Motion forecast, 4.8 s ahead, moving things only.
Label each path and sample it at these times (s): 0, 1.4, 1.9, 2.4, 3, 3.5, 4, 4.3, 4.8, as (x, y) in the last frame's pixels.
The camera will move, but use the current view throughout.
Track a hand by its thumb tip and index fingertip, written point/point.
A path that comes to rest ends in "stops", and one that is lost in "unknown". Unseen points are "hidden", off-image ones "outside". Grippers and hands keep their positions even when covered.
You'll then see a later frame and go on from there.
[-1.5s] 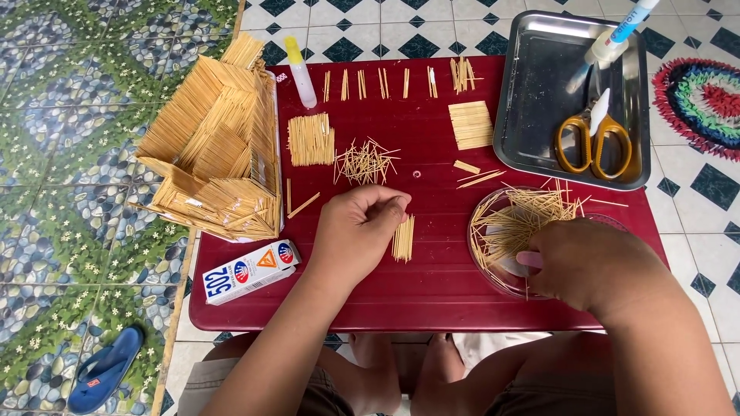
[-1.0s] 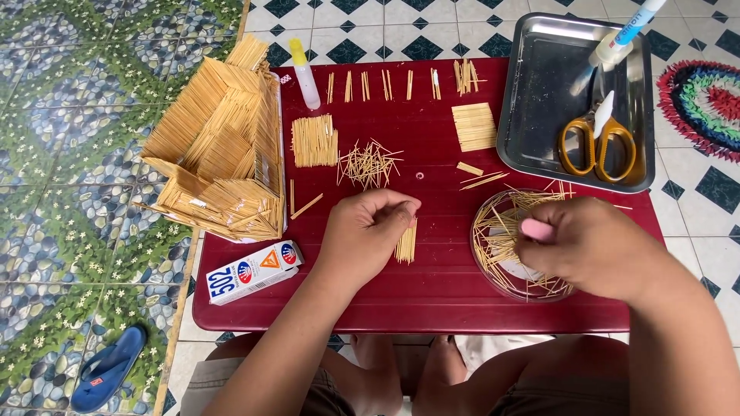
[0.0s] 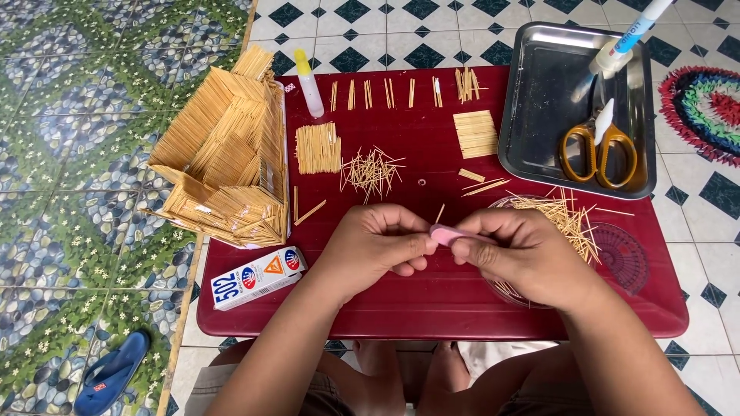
pink nail file: (449, 236) (467, 192) (439, 231) (448, 215) (441, 234) (445, 217) (473, 235) (467, 242) (465, 244)
wooden toothpick: (435, 228) (419, 235) (417, 224) (430, 243) (427, 240) (426, 246) (431, 233) stops
left hand: (429, 243)/(428, 235) (414, 246)/(420, 245) (421, 226)/(419, 229) (429, 252)/(433, 242) (423, 246)/(433, 242) (421, 252)/(430, 248) (429, 238)/(432, 240) (437, 238)/(437, 242) (439, 241)/(436, 245)
right hand: (460, 246)/(453, 252) (472, 201)/(467, 224) (442, 238)/(439, 252) (452, 226)/(455, 247) (451, 241)/(449, 259) (456, 226)/(452, 243) (435, 272)/(443, 200) (439, 272)/(439, 204) (440, 275)/(437, 208)

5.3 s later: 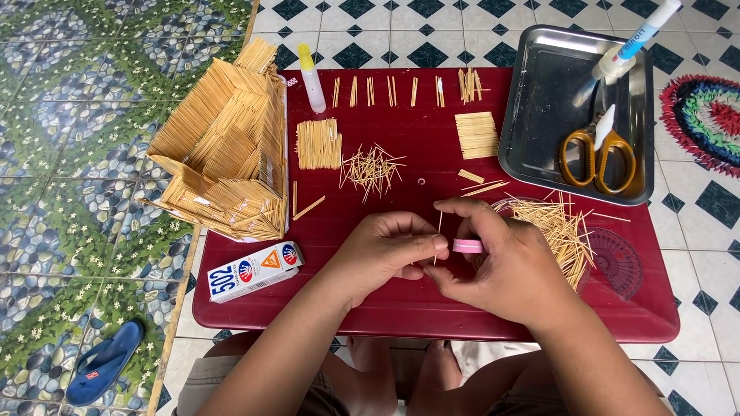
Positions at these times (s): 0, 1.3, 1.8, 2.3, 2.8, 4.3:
pink nail file: (467, 246) (495, 235) (501, 228) (501, 227) (539, 221) (553, 212)
wooden toothpick: (438, 237) (436, 226) (433, 227) (423, 226) hidden hidden
left hand: (443, 241)/(440, 243) (438, 230)/(440, 232) (433, 231)/(441, 227) (429, 238)/(428, 227) (394, 246)/(392, 243) (412, 233)/(419, 233)
right hand: (444, 275)/(442, 208) (465, 255)/(469, 192) (478, 241)/(477, 188) (477, 240)/(477, 187) (532, 249)/(544, 236) (526, 238)/(527, 235)

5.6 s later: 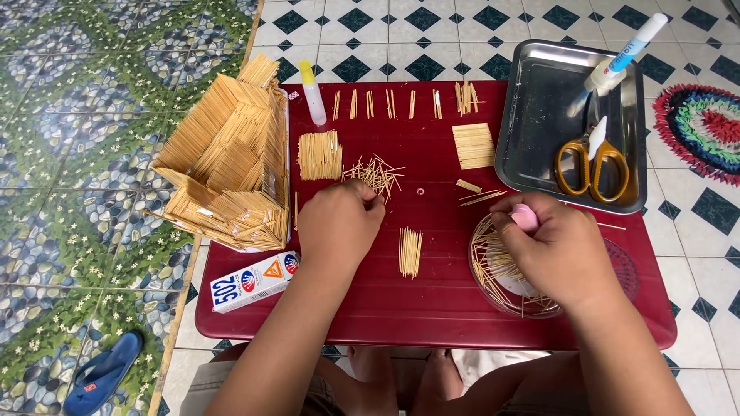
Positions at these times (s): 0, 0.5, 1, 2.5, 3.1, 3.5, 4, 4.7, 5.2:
pink nail file: (524, 217) (526, 228) (518, 247) (533, 231) (562, 209) (510, 223) (493, 235) (462, 237) (471, 211)
wooden toothpick: hidden hidden hidden hidden hidden (466, 242) (458, 264) (425, 233) (437, 249)
left hand: (368, 204)/(366, 203) (365, 198)/(360, 202) (390, 196)/(381, 199) (387, 226)/(385, 205) (412, 233)/(419, 218) (460, 263)/(452, 243) (437, 235)/(440, 234) (425, 246)/(429, 236) (436, 259)/(437, 253)
right hand: (505, 226)/(500, 215) (513, 243)/(515, 236) (510, 267)/(516, 255) (516, 246)/(518, 242) (533, 232)/(528, 228) (471, 243)/(471, 241) (457, 257)/(452, 257) (477, 252)/(457, 242) (475, 222)/(467, 227)

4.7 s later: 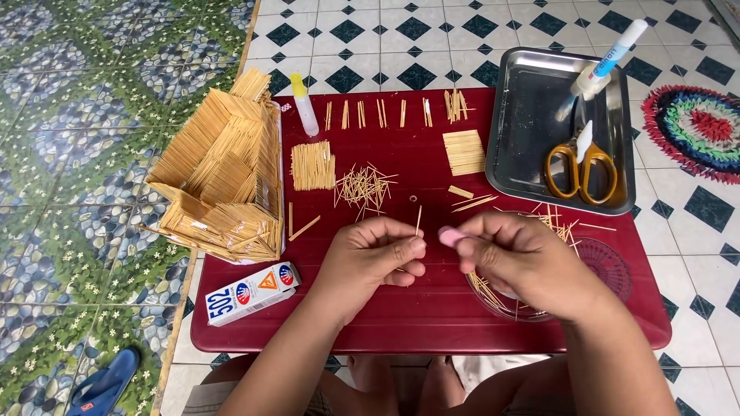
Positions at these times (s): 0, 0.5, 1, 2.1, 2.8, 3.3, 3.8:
pink nail file: (453, 237) (461, 211) (435, 248) (435, 244) (436, 238) (453, 225) (459, 242)
wooden toothpick: (416, 233) (429, 249) (428, 250) (412, 236) (426, 254) (424, 253) (420, 245)
left hand: (416, 247)/(421, 237) (428, 259)/(429, 253) (425, 258)/(428, 260) (417, 245)/(417, 245) (424, 260)/(428, 258) (422, 257)/(428, 261) (418, 248)/(425, 252)
right hand: (468, 251)/(448, 241) (465, 221)/(458, 227) (447, 249)/(445, 264) (444, 247)/(436, 258) (444, 247)/(444, 263) (464, 240)/(453, 241) (432, 293)/(435, 210)

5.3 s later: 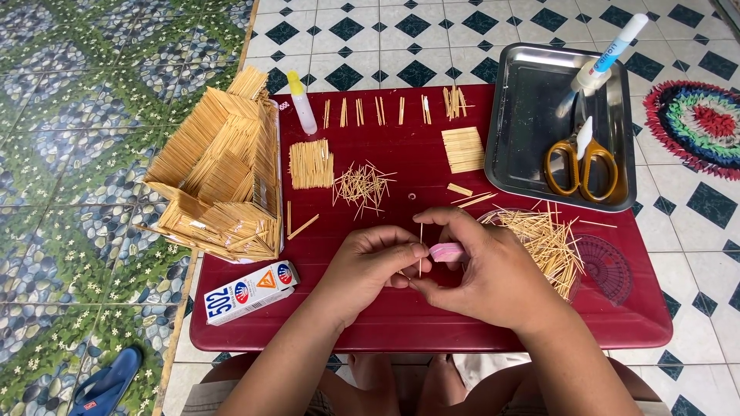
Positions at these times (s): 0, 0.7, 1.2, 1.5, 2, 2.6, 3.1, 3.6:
pink nail file: (446, 252) (445, 251) (445, 251) (447, 249) (447, 249) (462, 240) (482, 231) (474, 235)
wooden toothpick: (421, 250) (421, 249) (421, 248) (421, 248) (423, 246) (409, 239) (412, 242) (425, 247)
left hand: (423, 250)/(426, 254) (423, 252)/(423, 256) (423, 252)/(424, 256) (422, 251)/(424, 255) (425, 250)/(425, 252) (412, 241)/(413, 246) (415, 247)/(416, 245) (424, 261)/(429, 254)
right hand: (426, 290)/(422, 219) (428, 289)/(423, 219) (430, 289)/(425, 220) (430, 288)/(427, 218) (430, 287)/(426, 219) (443, 277)/(438, 209) (449, 247)/(439, 214) (438, 248)/(433, 235)

